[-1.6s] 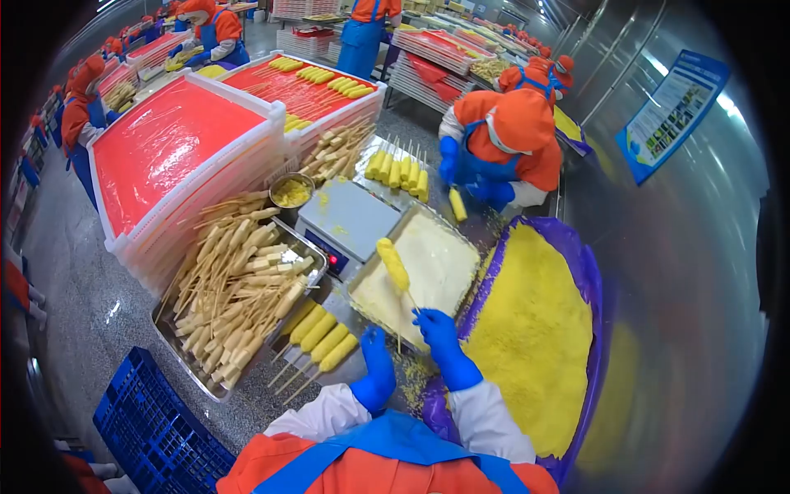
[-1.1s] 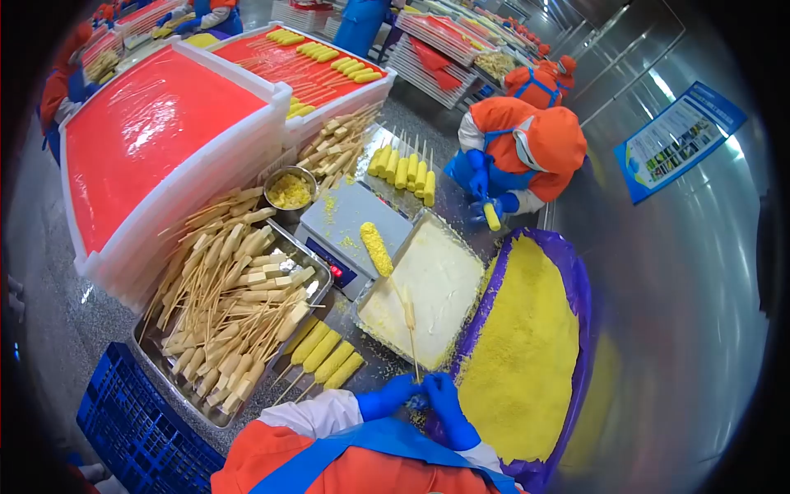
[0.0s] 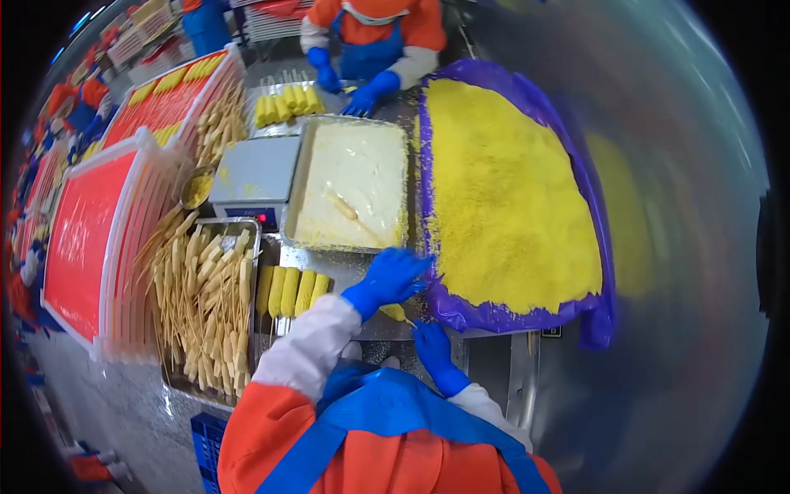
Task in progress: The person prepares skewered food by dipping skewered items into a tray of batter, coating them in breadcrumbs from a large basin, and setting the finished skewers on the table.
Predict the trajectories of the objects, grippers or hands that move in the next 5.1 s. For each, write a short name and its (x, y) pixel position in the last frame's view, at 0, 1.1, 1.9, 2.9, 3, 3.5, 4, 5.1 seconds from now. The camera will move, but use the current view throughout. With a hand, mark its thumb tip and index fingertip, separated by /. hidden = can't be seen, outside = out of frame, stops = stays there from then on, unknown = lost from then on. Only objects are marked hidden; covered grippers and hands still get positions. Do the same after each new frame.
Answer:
yellow breaded skewer: (393, 311) (387, 327) (387, 302) (371, 327) (363, 325) (374, 326) (346, 290) (324, 311)
left hand: (413, 289)/(417, 267) (365, 353)/(367, 321) (398, 314)/(412, 281) (388, 340)/(405, 313) (381, 348)/(399, 321) (336, 361)/(334, 335) (287, 298)/(311, 286) (290, 317)/(323, 294)
right hand: (419, 331)/(416, 324) (423, 345)/(415, 336) (414, 333)/(405, 319) (409, 342)/(405, 333) (409, 344)/(401, 334) (407, 343)/(401, 336) (383, 320)/(384, 316) (370, 342)/(369, 334)

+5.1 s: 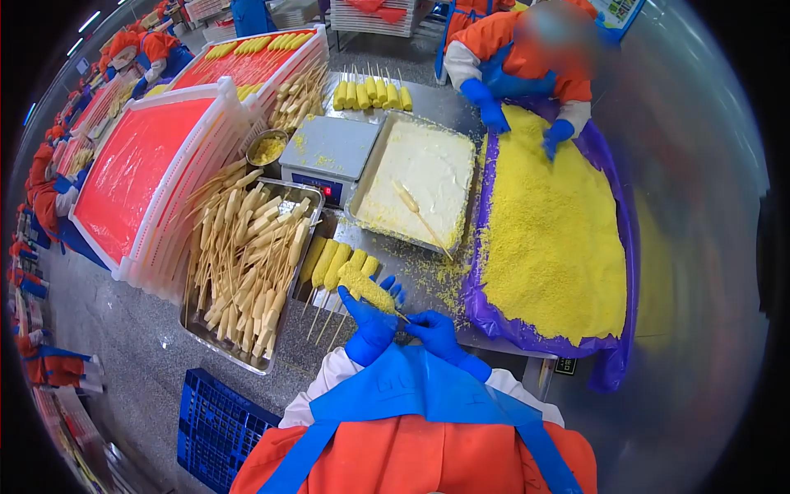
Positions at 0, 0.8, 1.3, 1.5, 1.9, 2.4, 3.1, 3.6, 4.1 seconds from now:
pale food skewer: (407, 200) (407, 200) (407, 200) (407, 200) (410, 197) (413, 192) (463, 201) (562, 306) (550, 306)
pale food skewer: hidden hidden (245, 171) (252, 175) (255, 165) (261, 143) (421, 195) stops
left hand: (339, 287)/(374, 273) (342, 277)/(373, 269) (236, 184)/(232, 172) (243, 184)/(238, 177) (253, 168)/(246, 171) (269, 147)/(266, 138) (418, 246)/(414, 224) (544, 294)/(552, 275) (580, 295)/(583, 283)
right hand: (406, 329)/(407, 321) (381, 329)/(385, 323) (415, 279)/(420, 275) (449, 258)/(453, 250) (452, 250)/(459, 252) (441, 215)/(446, 216) (472, 241)/(468, 241) (580, 328)/(581, 329) (577, 327)/(577, 331)

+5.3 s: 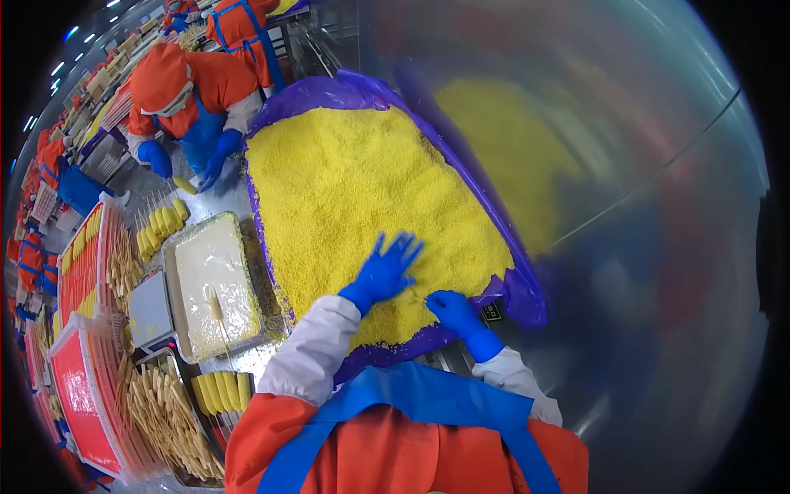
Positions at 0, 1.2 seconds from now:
left hand: (412, 283)/(417, 250) (414, 346)/(432, 314)
right hand: (429, 308)/(430, 305) (435, 325)/(437, 321)

